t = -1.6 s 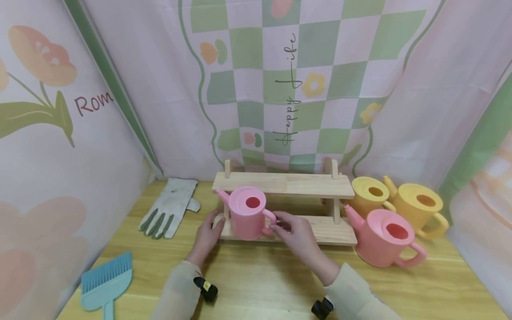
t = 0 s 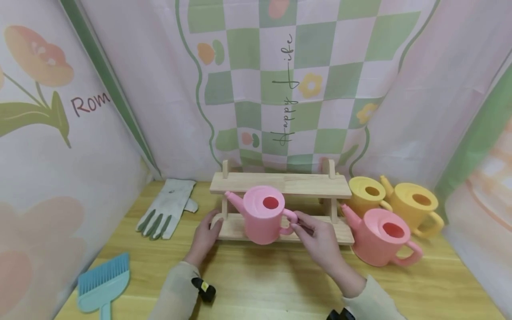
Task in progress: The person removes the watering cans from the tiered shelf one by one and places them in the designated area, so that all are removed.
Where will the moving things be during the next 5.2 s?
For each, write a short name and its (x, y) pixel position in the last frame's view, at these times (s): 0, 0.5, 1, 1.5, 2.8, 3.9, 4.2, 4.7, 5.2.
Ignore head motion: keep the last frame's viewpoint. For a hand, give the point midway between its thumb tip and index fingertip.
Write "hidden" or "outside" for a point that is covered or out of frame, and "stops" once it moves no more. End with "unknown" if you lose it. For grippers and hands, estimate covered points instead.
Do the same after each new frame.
light pink watering can: (263, 215) (275, 215) (284, 214) (291, 213) (335, 208) (383, 198) (396, 198) (420, 202) (442, 210)
right hand: (301, 219) (314, 219) (323, 220) (330, 220) (380, 220) (431, 214) (445, 217) (472, 223) (497, 228)

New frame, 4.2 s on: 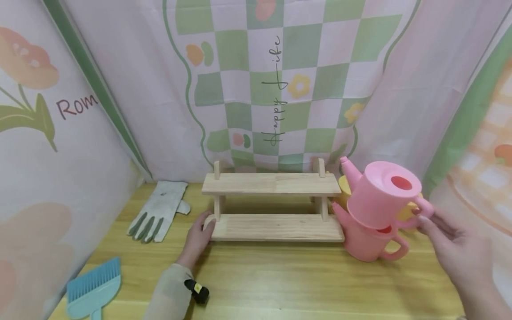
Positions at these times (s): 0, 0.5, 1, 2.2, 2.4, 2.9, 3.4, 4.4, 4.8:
light pink watering can: (382, 195) (405, 198) (426, 205) (439, 220) (439, 221) (438, 224) (436, 229) (432, 235) (430, 237)
right hand: (428, 212) (453, 216) (476, 220) (493, 236) (493, 237) (494, 237) (488, 245) (482, 250) (477, 254)

